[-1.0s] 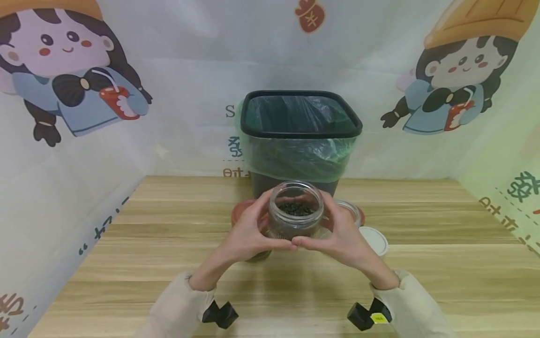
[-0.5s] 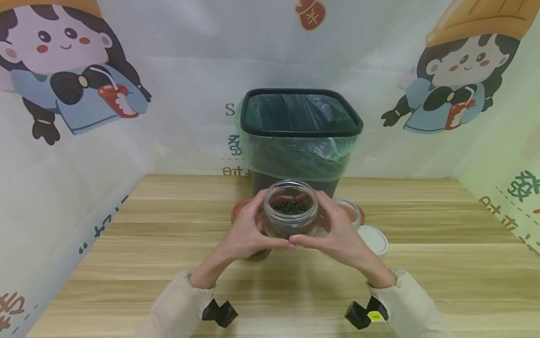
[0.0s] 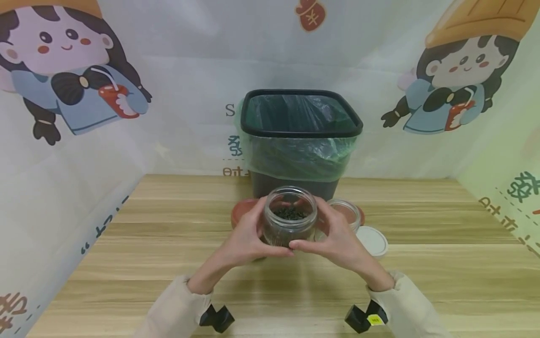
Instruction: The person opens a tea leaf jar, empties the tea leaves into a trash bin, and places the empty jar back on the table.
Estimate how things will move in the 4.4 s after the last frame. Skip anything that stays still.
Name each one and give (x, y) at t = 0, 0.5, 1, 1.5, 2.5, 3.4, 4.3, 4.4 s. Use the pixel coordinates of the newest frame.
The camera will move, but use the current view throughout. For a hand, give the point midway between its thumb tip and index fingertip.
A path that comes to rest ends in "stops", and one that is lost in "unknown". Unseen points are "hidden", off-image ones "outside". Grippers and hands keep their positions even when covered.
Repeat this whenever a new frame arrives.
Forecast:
small ribbed glass jar: (289, 218) (275, 208) (216, 157) (218, 100) (254, 80) (267, 79) (271, 75) (271, 75)
left hand: (283, 219) (271, 208) (220, 159) (217, 110) (245, 87) (255, 81) (256, 76) (257, 74)
right hand: (286, 215) (295, 201) (354, 141) (344, 119) (340, 132) stops

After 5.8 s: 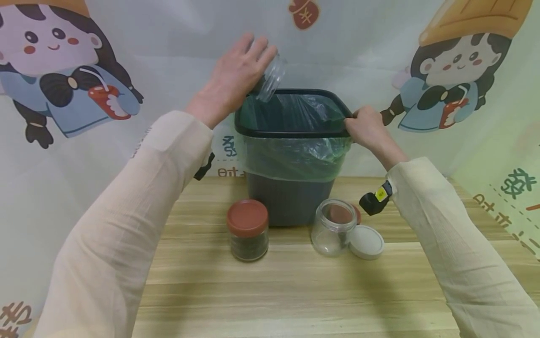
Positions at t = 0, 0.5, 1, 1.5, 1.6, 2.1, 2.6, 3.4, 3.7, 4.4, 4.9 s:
left hand: (252, 71) (256, 70) (258, 70) (259, 70) (259, 70) (264, 69) (264, 70) (265, 76) unknown

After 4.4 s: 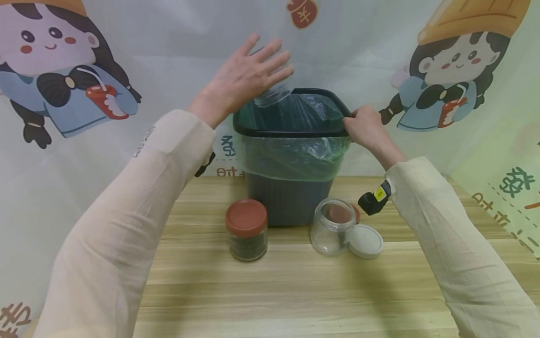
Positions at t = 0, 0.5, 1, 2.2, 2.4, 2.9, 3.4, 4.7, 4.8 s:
small ribbed glass jar: (272, 82) (272, 81) (273, 85) (270, 88) (266, 86) (261, 78) (253, 81) (222, 159) (232, 172)
left hand: (266, 76) (268, 76) (268, 85) (261, 88) (257, 87) (251, 87) (246, 87) (224, 162) (232, 175)
right hand: (336, 130) (337, 131) (337, 131) (336, 130) (336, 131) (335, 130) (337, 128) (327, 174) (317, 185)

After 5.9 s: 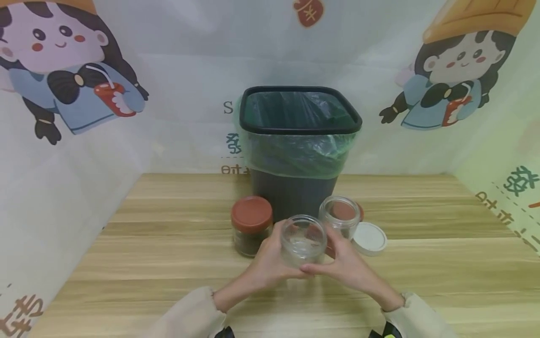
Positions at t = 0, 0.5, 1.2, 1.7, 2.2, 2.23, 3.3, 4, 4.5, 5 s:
left hand: (294, 240) (292, 246) (289, 249) (287, 249) (286, 246) (286, 245) (279, 249) (237, 240) (241, 217) (244, 219)
right hand: (297, 236) (297, 244) (295, 244) (294, 244) (296, 244) (296, 244) (302, 252) (269, 227) (255, 215) (254, 215)

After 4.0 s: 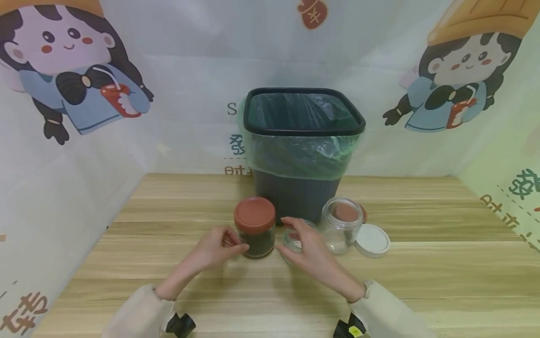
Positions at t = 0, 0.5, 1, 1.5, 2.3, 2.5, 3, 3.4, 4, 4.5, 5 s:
tea jar with red-brown lid: (255, 227) (255, 228) (254, 230) (254, 241) (265, 259) (269, 263) (282, 269) (287, 268) (291, 262) stops
left hand: (239, 240) (244, 218) (247, 219) (250, 230) (261, 248) (264, 251) (275, 258) (279, 257) (283, 252) stops
right hand: (272, 227) (258, 216) (257, 215) (258, 226) (265, 241) (266, 245) (276, 251) (280, 249) (284, 243) stops

